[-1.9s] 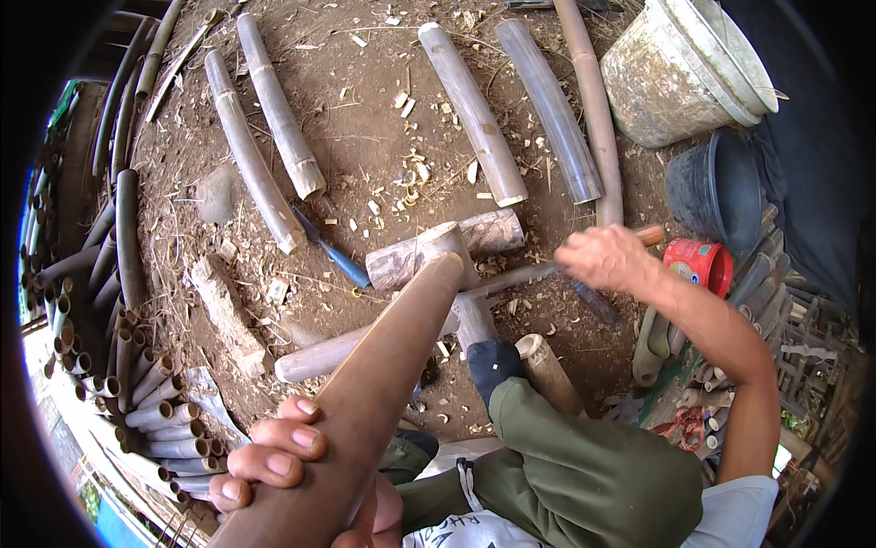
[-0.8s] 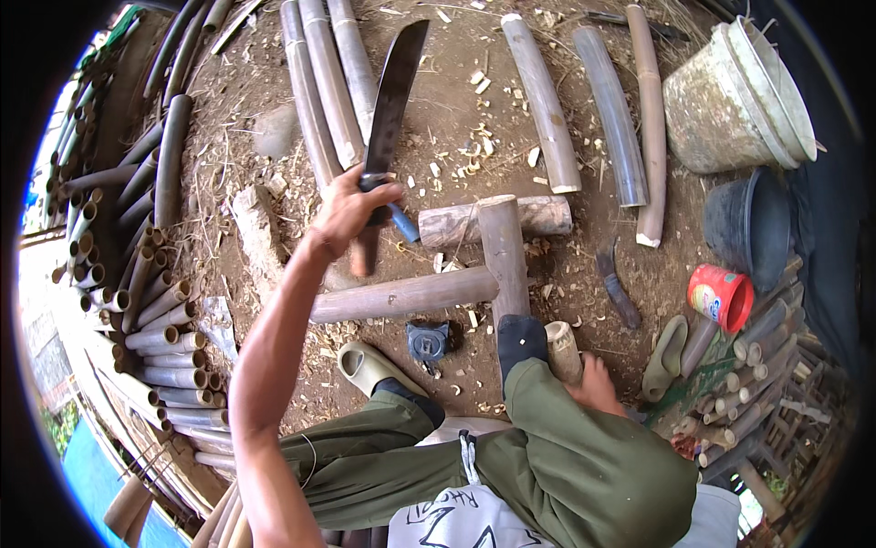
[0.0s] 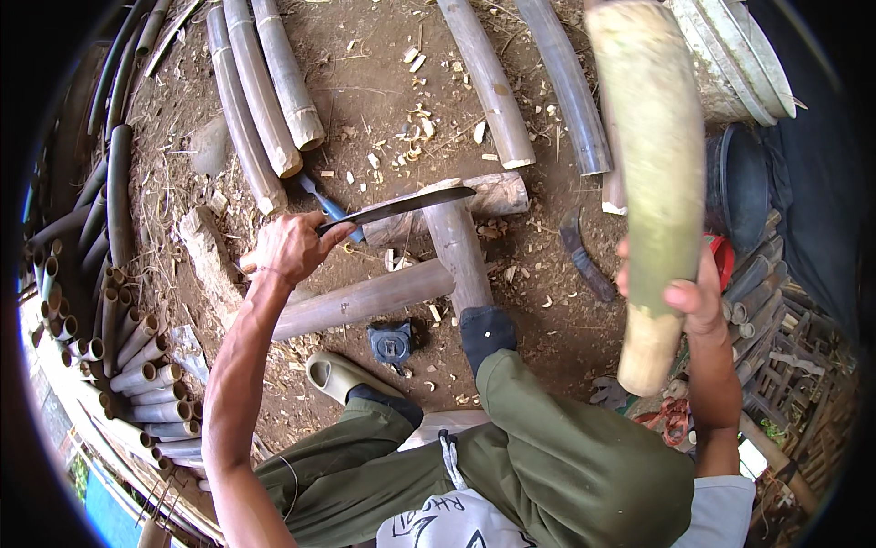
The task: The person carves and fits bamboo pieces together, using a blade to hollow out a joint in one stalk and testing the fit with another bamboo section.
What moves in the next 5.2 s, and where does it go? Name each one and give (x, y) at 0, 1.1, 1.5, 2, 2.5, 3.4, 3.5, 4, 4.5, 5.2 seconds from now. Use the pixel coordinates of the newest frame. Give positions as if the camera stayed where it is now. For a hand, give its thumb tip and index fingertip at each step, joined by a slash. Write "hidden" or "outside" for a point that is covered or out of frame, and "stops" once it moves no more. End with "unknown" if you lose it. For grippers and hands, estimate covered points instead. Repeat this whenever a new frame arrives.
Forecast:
machete with wooden handle: (367, 215) (369, 216) (365, 209) (369, 169) (380, 286) (377, 284) (383, 278) (381, 270) (382, 266) (383, 262)
thick pale bamboo mallet: (657, 192) (551, 167) (547, 144) (653, 175) (610, 190) (508, 241) (491, 338) (530, 257) (497, 372) (503, 384)
left hand: (352, 229)/(322, 235) (357, 226)/(319, 241) (358, 225)/(327, 236) (359, 180)/(307, 185) (355, 303)/(344, 295) (349, 299)/(342, 295) (346, 291)/(342, 290) (342, 282)/(339, 281) (344, 285)/(341, 282) (347, 271)/(341, 271)
right hand: (667, 293)/(637, 214) (565, 222)/(586, 128) (553, 221)/(587, 122) (632, 241)/(633, 172) (606, 272)/(613, 187) (561, 305)/(566, 215) (554, 315)/(531, 273) (566, 252)/(527, 223) (554, 350)/(518, 325) (556, 350)/(522, 334)

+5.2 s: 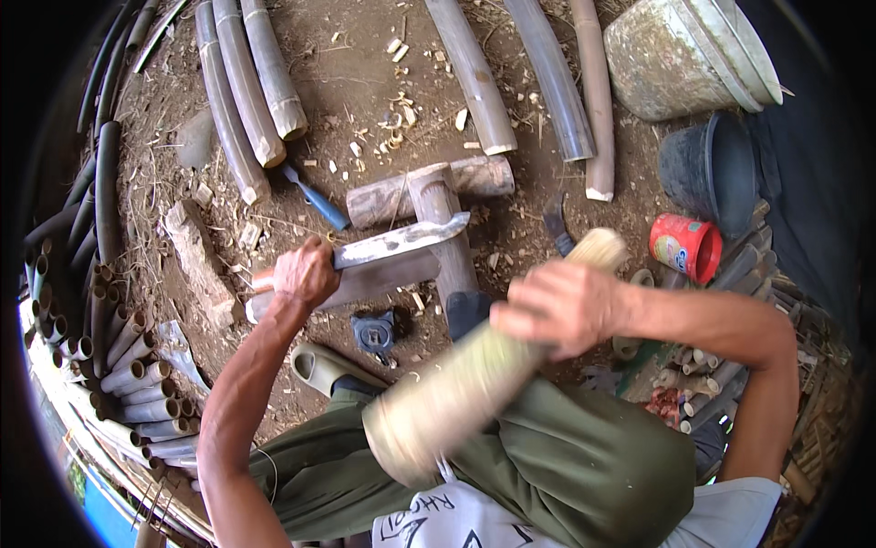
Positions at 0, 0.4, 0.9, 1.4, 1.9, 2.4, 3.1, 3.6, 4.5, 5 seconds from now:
machete with wooden handle: (367, 251) (369, 247) (363, 257) (351, 195) (355, 203) (357, 203) (363, 258) (363, 243) (325, 125) (326, 124)
thick pale bamboo mallet: (486, 367) (517, 354) (544, 330) (621, 175) (536, 128) (486, 193) (483, 206) (498, 281) (498, 211) (498, 211)
short curved carving knife with dark handle: (558, 227) (558, 227) (558, 227) (558, 227) (558, 227) (558, 227) (558, 227) (558, 227) (555, 238) (517, 178)
left hand: (330, 260)/(325, 260) (334, 265)/(328, 259) (355, 267)/(322, 271) (328, 205)/(297, 215) (336, 219)/(300, 227) (338, 219)/(311, 222) (335, 279)/(325, 265) (329, 253)/(323, 244) (323, 164)/(303, 145) (473, 214)/(524, 212)
right hand: (540, 334)/(504, 315) (542, 310)/(518, 297) (585, 351)/(574, 294) (630, 274)/(633, 192) (539, 198)/(581, 102) (517, 241)/(513, 158) (535, 257)/(528, 174) (526, 249)/(495, 238) (556, 261)/(565, 236) (517, 235)/(506, 210)

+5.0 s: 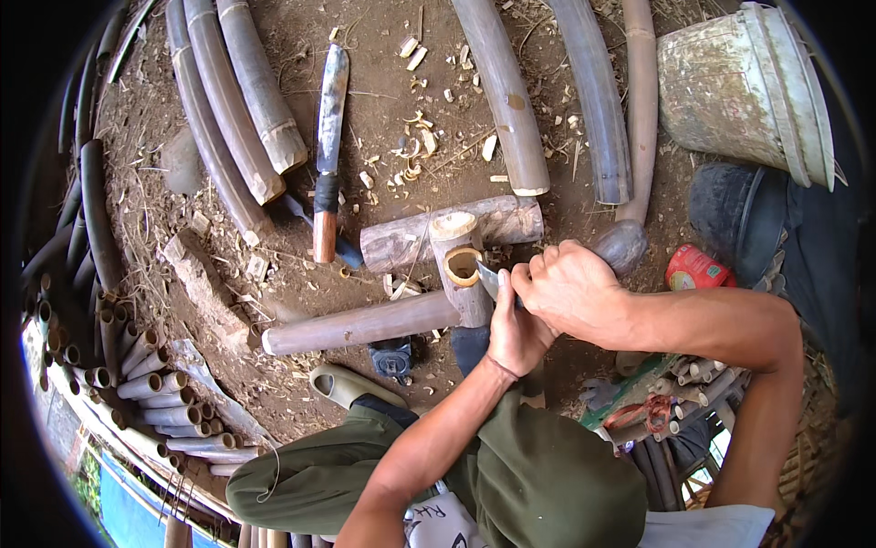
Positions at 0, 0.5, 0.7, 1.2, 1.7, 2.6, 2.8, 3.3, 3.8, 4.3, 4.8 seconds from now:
short curved carving knife with dark handle: (554, 266) (473, 319) (507, 305) (487, 208) (458, 339) (452, 288) (469, 302) (494, 324) (468, 332) (427, 306) (470, 280)
left hand: (498, 270)/(550, 261) (473, 298)/(459, 325) (500, 282)/(499, 307) (435, 274)/(465, 270) (457, 383)/(439, 349) (410, 311)/(408, 300) (419, 307)/(411, 300) (503, 380)/(475, 347) (434, 385)/(429, 351) (405, 343)/(394, 333) (427, 287)/(411, 289)
right hand: (541, 296)/(533, 267) (468, 343)/(472, 316) (509, 326)/(505, 292) (482, 278)/(489, 268) (451, 321)/(452, 338) (479, 267)/(456, 272) (469, 266)/(446, 265) (486, 301)/(475, 316) (461, 322)/(447, 330) (419, 298)/(413, 316) (482, 264)/(451, 267)

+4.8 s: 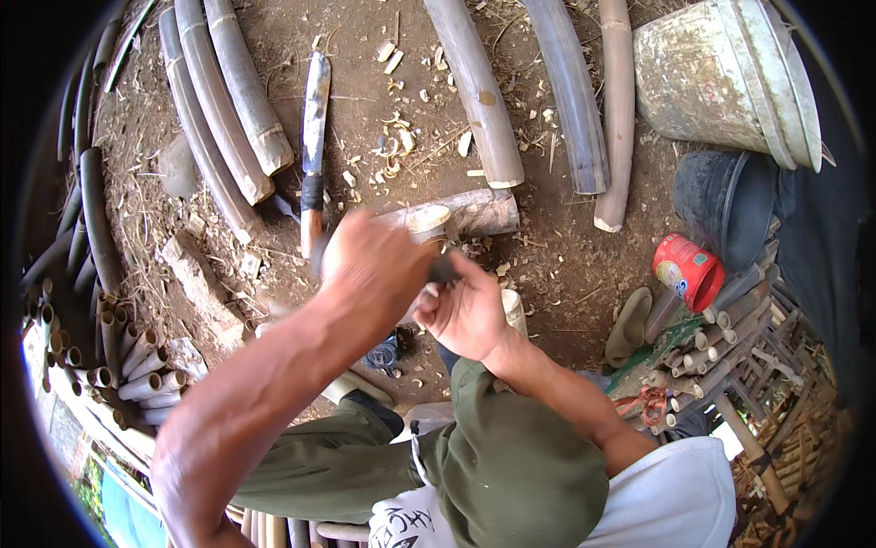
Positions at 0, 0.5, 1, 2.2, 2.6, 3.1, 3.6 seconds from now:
short curved carving knife with dark handle: (431, 267) (493, 294) (498, 216) (443, 313) (488, 276) (480, 282) (398, 308)
left hand: (400, 279)/(386, 280) (490, 267)/(487, 303) (425, 256)/(448, 249) (438, 286)/(435, 324) (472, 262)/(498, 276) (479, 306)/(492, 287) (382, 346)/(369, 326)
right hand: (452, 255)/(422, 258) (492, 312)/(488, 286) (463, 278)/(470, 275) (436, 328)/(445, 308) (493, 290)/(492, 263) (482, 296)/(497, 280) (391, 290)/(385, 311)

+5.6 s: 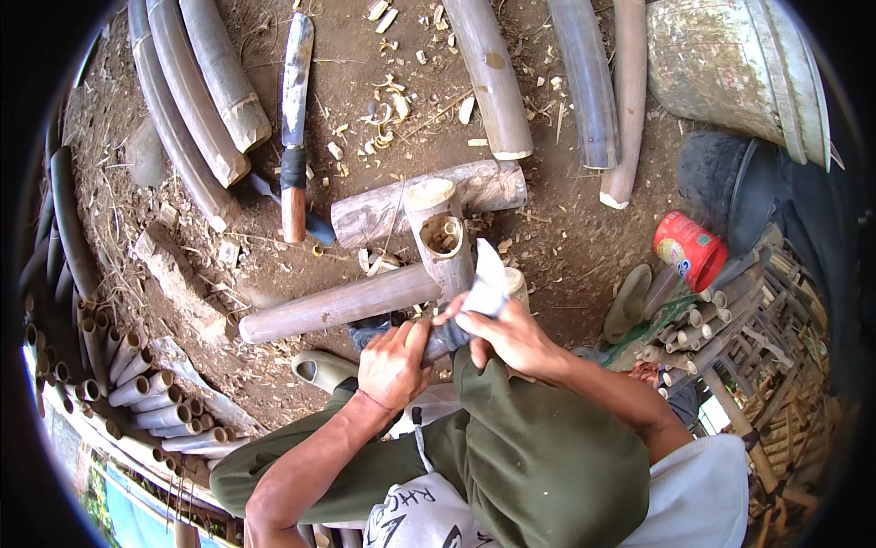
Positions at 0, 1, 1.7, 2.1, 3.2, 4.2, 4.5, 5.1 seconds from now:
short curved carving knife with dark handle: (463, 315) (443, 296) (429, 232) (509, 283) (521, 260) (530, 273) (489, 298) (502, 292)
left hand: (417, 360)/(414, 327) (458, 344)/(441, 311) (417, 261)/(393, 259) (512, 304)/(476, 303) (492, 245)/(524, 243) (494, 250)/(522, 238) (474, 276)/(489, 270) (481, 265)/(504, 262)
right hand: (456, 310)/(443, 308) (432, 286)/(433, 297) (463, 236)/(431, 246) (503, 303)/(497, 272) (543, 269)/(534, 259) (544, 282)/(529, 252) (509, 322)/(489, 291) (521, 304)/(510, 291)

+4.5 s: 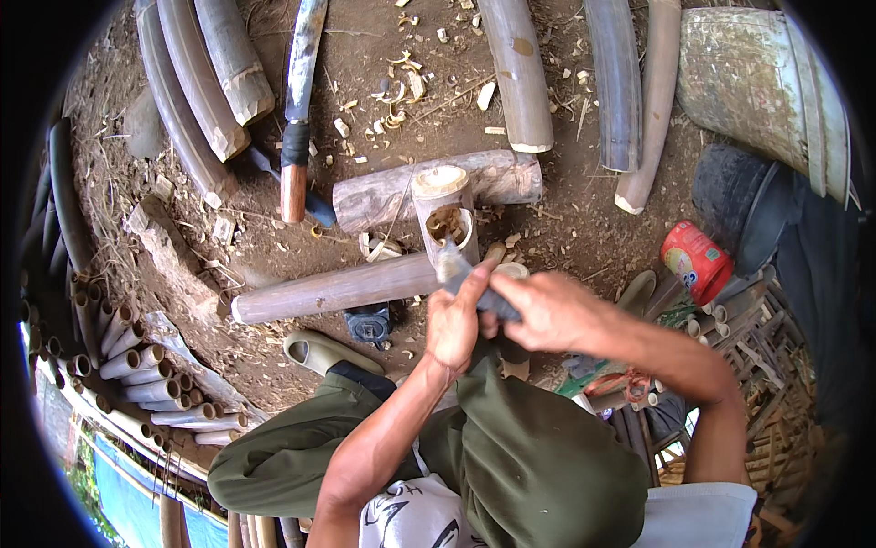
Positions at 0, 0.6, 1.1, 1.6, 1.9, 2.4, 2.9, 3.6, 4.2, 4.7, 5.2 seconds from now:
short curved carving knife with dark handle: (490, 297) (504, 292) (450, 303) (509, 243) (503, 217) (498, 253) (398, 302) (465, 300) (418, 311) (405, 305) (469, 301)
left hand: (475, 273)/(492, 266) (484, 262)/(508, 259) (448, 260)/(432, 282) (498, 232)/(514, 277) (447, 234)/(471, 249) (512, 363)/(487, 293) (343, 332)/(350, 299) (473, 342)/(447, 296) (372, 352)/(378, 318) (353, 338)/(360, 310) (483, 342)/(465, 318)
right hand: (509, 324)/(490, 289) (523, 307)/(513, 291) (438, 325)/(444, 276) (523, 263)/(515, 237) (494, 263)/(499, 250) (495, 277)/(505, 272) (424, 293)/(399, 291) (455, 274)/(452, 280) (432, 300)/(416, 298) (430, 291)/(406, 291) (461, 274)/(466, 284)

